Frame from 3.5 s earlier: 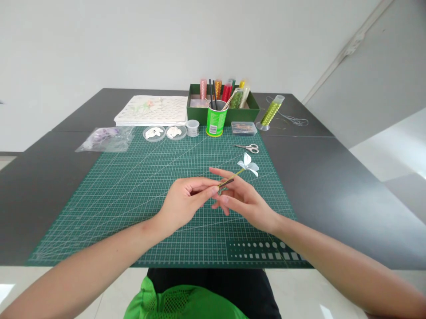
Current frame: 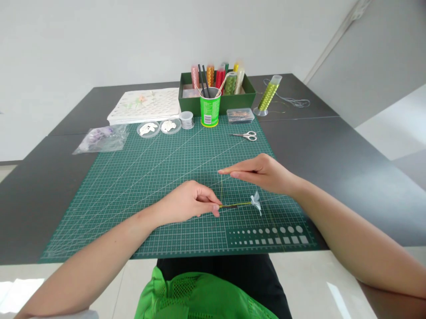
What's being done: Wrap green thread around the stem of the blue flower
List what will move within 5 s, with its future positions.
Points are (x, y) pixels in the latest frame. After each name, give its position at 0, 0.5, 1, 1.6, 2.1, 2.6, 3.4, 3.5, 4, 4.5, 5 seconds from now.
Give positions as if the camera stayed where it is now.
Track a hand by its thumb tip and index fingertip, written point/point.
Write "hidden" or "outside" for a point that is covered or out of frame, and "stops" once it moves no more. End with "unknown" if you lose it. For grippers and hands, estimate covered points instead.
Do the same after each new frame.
blue flower with stem: (236, 205) (239, 207) (226, 166) (217, 155) (217, 156) (236, 201) (224, 159) (212, 149) (206, 148) (209, 152) (221, 168)
green thread: (220, 189) (220, 190) (218, 181) (264, 199) (210, 180) (224, 185) (217, 169) (214, 167) (212, 177) (213, 181) (220, 199)
left hand: (221, 208)/(222, 215) (222, 211)/(223, 216) (211, 179)/(216, 170) (206, 169)/(211, 166) (206, 169)/(211, 166) (221, 205)/(221, 214) (209, 174)/(212, 176) (202, 164)/(204, 166) (200, 161)/(201, 164) (201, 163)/(204, 165) (208, 177)/(208, 188)
right hand: (230, 175)/(217, 174) (228, 176)/(217, 174) (228, 180)/(221, 182) (237, 150)/(232, 147) (221, 189)/(212, 192) (239, 169)/(225, 169) (227, 168)/(219, 168) (228, 170)/(222, 172) (227, 190)/(224, 197) (227, 198)/(222, 203) (237, 222)/(224, 222)

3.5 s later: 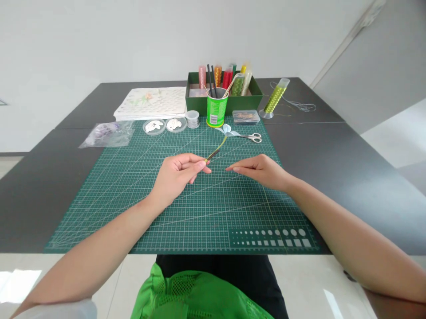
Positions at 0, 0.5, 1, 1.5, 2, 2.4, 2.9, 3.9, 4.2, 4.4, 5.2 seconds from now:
blue flower with stem: (218, 148) (213, 148) (215, 151) (225, 168) (247, 205) (247, 195) (225, 159) (235, 169) (234, 169) (234, 166) (237, 169)
green thread: (218, 167) (217, 176) (218, 180) (225, 197) (232, 184) (229, 182) (219, 176) (275, 234) (274, 237) (274, 236) (274, 231)
left hand: (208, 162)/(209, 165) (206, 160)/(206, 162) (207, 162)/(209, 164) (213, 176)/(212, 187) (227, 207)/(233, 213) (227, 199)/(231, 203) (211, 172)/(215, 165) (218, 180)/(225, 177) (221, 181)/(217, 176) (216, 181)/(216, 174) (218, 181)/(221, 189)
right hand: (232, 170)/(225, 172) (232, 190)/(228, 196) (232, 198)/(226, 203) (242, 221)/(228, 221) (237, 168)/(228, 165) (230, 169)/(224, 168) (229, 181)/(225, 184) (216, 179)/(211, 171) (219, 174)/(220, 177) (218, 176)/(225, 184) (220, 179)/(243, 192)

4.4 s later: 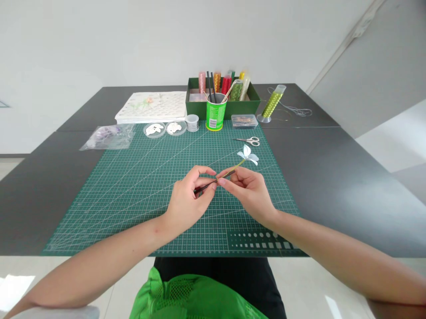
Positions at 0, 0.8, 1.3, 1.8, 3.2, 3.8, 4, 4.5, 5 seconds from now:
blue flower with stem: (233, 169) (236, 172) (235, 173) (232, 171) (252, 210) (245, 194) (242, 193) (232, 171) (224, 164)
green thread: (272, 237) (271, 233) (270, 231) (271, 230) (228, 205) (228, 190) (228, 187) (219, 180) (216, 184)
left hand: (215, 183)/(215, 177) (217, 184)/(220, 191) (216, 182)/(222, 186) (216, 182)/(226, 180) (238, 213)/(240, 226) (231, 202)/(235, 212) (229, 199)/(232, 209) (214, 181)/(218, 181) (210, 174)/(212, 178)
right hand: (217, 179)/(224, 186) (219, 181)/(241, 194) (223, 177)/(226, 181) (226, 179)/(225, 179) (221, 201)/(224, 202) (225, 184)/(228, 186) (227, 179)/(230, 182) (220, 182)/(218, 184) (227, 197)/(221, 199)

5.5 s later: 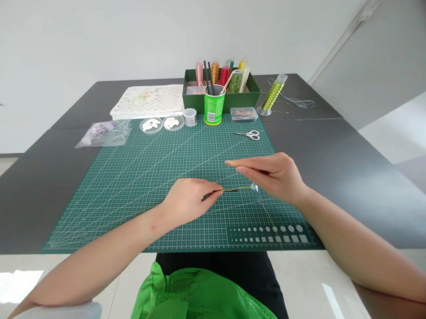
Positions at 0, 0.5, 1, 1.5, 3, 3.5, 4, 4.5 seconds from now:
blue flower with stem: (237, 189) (246, 193) (222, 154) (214, 151) (221, 154) (207, 140) (214, 152) (218, 156)
green thread: (225, 176) (227, 180) (216, 172) (214, 184) (217, 166) (214, 175) (218, 192) (219, 199)
left hand: (220, 191)/(222, 193) (224, 196)/(226, 194) (205, 167)/(211, 160) (200, 162)/(204, 159) (206, 166)/(210, 156) (197, 154)/(200, 152) (203, 162)/(207, 161) (208, 166)/(210, 164)
right hand: (237, 170)/(223, 165) (230, 169)/(221, 168) (228, 181)/(221, 182) (233, 211)/(219, 212) (230, 170)/(224, 170) (231, 201)/(229, 203) (237, 227)/(228, 226) (232, 237)/(223, 237)

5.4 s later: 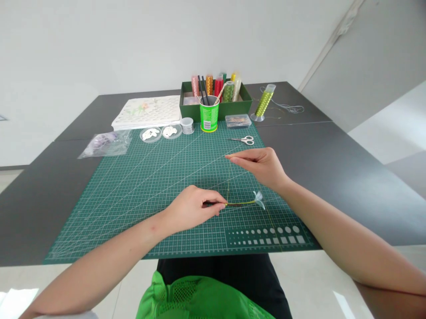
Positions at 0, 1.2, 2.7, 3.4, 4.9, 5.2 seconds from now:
blue flower with stem: (242, 204) (209, 150) (231, 193) (227, 173) (232, 197) (226, 193)
green thread: (228, 181) (218, 157) (219, 182) (218, 174) (219, 187) (217, 190)
left hand: (224, 205)/(229, 210) (197, 164)/(202, 160) (215, 197)/(220, 201) (210, 181)/(214, 180) (216, 199)/(223, 203) (216, 195)/(220, 202)
right hand: (229, 160)/(225, 158) (239, 145)/(233, 157) (230, 178)/(217, 175) (226, 172)/(221, 173) (228, 180)/(217, 178) (229, 191)/(215, 189)

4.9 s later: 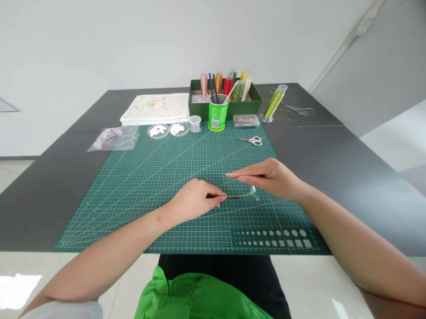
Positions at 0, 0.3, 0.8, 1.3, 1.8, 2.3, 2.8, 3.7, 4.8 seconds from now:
blue flower with stem: (238, 197) (232, 193) (229, 169) (230, 192) (244, 197) (237, 175) (221, 154) (238, 193) (240, 177)
green thread: (227, 186) (226, 188) (224, 200) (227, 190) (232, 180) (225, 178) (219, 184) (230, 184) (268, 205)
left hand: (222, 198)/(229, 202) (223, 194)/(226, 201) (220, 177)/(222, 180) (223, 194)/(227, 202) (228, 200)/(233, 202) (220, 182)/(225, 177) (208, 167)/(213, 165) (225, 195)/(230, 195) (222, 184)/(228, 182)
right hand: (237, 179)/(225, 176) (239, 190)/(224, 187) (236, 226)/(224, 226) (238, 196)/(220, 190) (241, 168)/(228, 164) (233, 179)/(225, 178) (233, 207)/(224, 206) (240, 182)/(225, 178) (235, 176)/(229, 177)

